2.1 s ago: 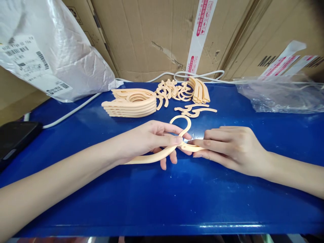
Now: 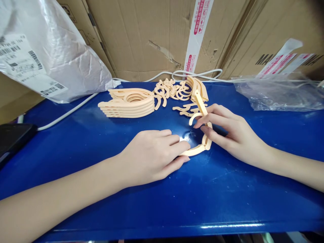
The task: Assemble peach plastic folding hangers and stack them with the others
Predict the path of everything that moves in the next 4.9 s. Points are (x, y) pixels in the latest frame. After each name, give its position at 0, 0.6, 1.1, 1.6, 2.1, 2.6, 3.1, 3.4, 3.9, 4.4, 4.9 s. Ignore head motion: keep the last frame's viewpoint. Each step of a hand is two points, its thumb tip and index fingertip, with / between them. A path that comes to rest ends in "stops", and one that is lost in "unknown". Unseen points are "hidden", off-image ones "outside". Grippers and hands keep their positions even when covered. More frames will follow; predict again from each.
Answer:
peach plastic folding hanger: (205, 140) (212, 132) (215, 133) (214, 133) (212, 132) (211, 131) (212, 133) (212, 135) (212, 135) (210, 133) (211, 131)
small curved peach hanger clip: (188, 106) (188, 106) (192, 105) (180, 119) (178, 124) (175, 121) (170, 132) (161, 120) (161, 121) (170, 133) (177, 148)
small curved peach hanger clip: (194, 112) (194, 112) (200, 109) (184, 127) (177, 128) (185, 128) (162, 132) (170, 125) stops
left hand: (187, 158)/(185, 152) (187, 146)/(187, 128) (200, 133)/(200, 109) (181, 152)/(180, 123) (165, 133)/(171, 130) (177, 123)/(172, 123) (177, 111)/(166, 121) (166, 105)/(166, 117) (166, 104)/(168, 119) (183, 135)/(168, 145) (183, 148)/(174, 157)
right hand: (205, 129)/(196, 129) (214, 125)/(203, 134) (215, 124)/(206, 134) (211, 124)/(202, 132) (205, 125)/(200, 130) (205, 125)/(199, 127) (203, 125)/(199, 127) (200, 144)/(203, 142) (198, 156)/(203, 150) (197, 158)/(204, 152) (197, 158)/(204, 154)

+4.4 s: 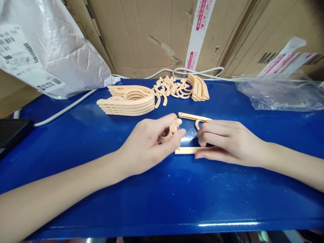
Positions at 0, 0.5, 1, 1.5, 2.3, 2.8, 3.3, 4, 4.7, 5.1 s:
peach plastic folding hanger: (211, 131) (211, 129) (218, 121) (216, 120) (217, 122) (218, 120) (218, 120) (218, 120) (216, 119) (215, 119)
small curved peach hanger clip: (171, 130) (179, 144) (178, 130) (177, 135) (177, 135) (178, 138) (177, 143) stops
left hand: (183, 132)/(168, 142) (183, 145)/(174, 155) (181, 130)/(172, 141) (187, 138)/(176, 140) (186, 138)/(174, 143) (188, 141)/(174, 145) (189, 147)/(172, 150) (188, 146)/(171, 148) (186, 145)/(172, 148) (185, 145)/(172, 147)
right hand: (198, 156)/(204, 150) (198, 156)/(204, 152) (200, 148)/(202, 142) (200, 142)/(199, 134) (200, 142)/(197, 136) (201, 143)/(197, 136) (199, 146)/(195, 139) (198, 146)/(192, 138) (199, 144)/(192, 139) (198, 142)/(191, 138)

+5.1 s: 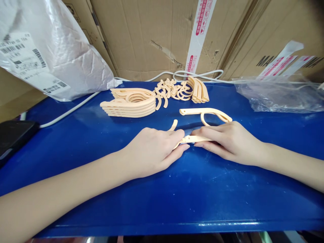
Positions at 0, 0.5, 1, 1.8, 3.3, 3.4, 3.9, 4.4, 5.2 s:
peach plastic folding hanger: (214, 121) (215, 121) (218, 120) (221, 120) (220, 121) (220, 121) (218, 121) (215, 121) (218, 119)
left hand: (185, 146)/(173, 148) (186, 145)/(175, 147) (189, 148)/(179, 142) (184, 146)/(175, 146) (187, 150)/(177, 142) (187, 149)/(176, 143) (186, 148)/(175, 143) (186, 147)/(172, 147) (187, 146)/(178, 148)

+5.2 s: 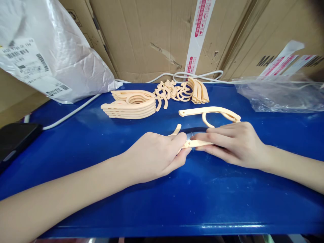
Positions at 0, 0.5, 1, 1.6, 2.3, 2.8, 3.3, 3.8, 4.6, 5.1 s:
peach plastic folding hanger: (217, 121) (218, 122) (217, 122) (213, 123) (221, 122) (221, 122) (217, 123) (217, 123) (218, 122) (212, 124)
left hand: (187, 148)/(178, 150) (193, 152)/(180, 144) (192, 151)/(178, 144) (189, 147)/(173, 144) (189, 149)/(179, 138) (190, 150)/(180, 137) (190, 150)/(174, 144) (189, 149)/(175, 146) (189, 149)/(174, 146) (187, 149)/(174, 149)

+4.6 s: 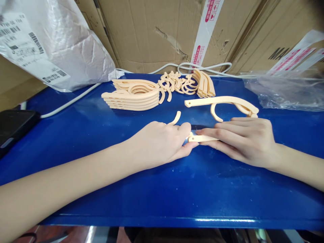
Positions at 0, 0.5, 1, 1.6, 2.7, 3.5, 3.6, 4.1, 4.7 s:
peach plastic folding hanger: (228, 115) (220, 117) (220, 116) (224, 114) (219, 117) (215, 120) stops
left hand: (193, 143)/(177, 139) (192, 143)/(177, 143) (193, 142)/(177, 141) (193, 143)/(176, 138) (193, 141)/(177, 142) (188, 142)/(177, 143) (187, 141)/(177, 143) stops
right hand: (205, 140)/(202, 135) (204, 143)/(199, 137) (205, 143)/(198, 136) (206, 142)/(198, 135) (207, 142)/(198, 137) (206, 145)/(196, 138) stops

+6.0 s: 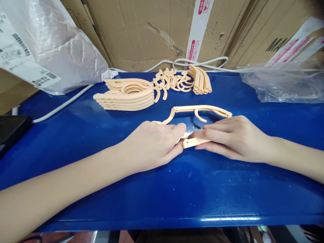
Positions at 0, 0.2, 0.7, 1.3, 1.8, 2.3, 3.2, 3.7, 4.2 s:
peach plastic folding hanger: (210, 118) (209, 118) (210, 117) (211, 118) (210, 119) (209, 119) (210, 118) (210, 118) (215, 113)
left hand: (180, 140)/(172, 144) (179, 140)/(171, 145) (179, 140)/(171, 144) (179, 140)/(172, 144) (178, 139)/(172, 144) (178, 141)/(171, 145) (179, 142)/(171, 146) (181, 145)/(172, 146) (188, 145)/(173, 144)

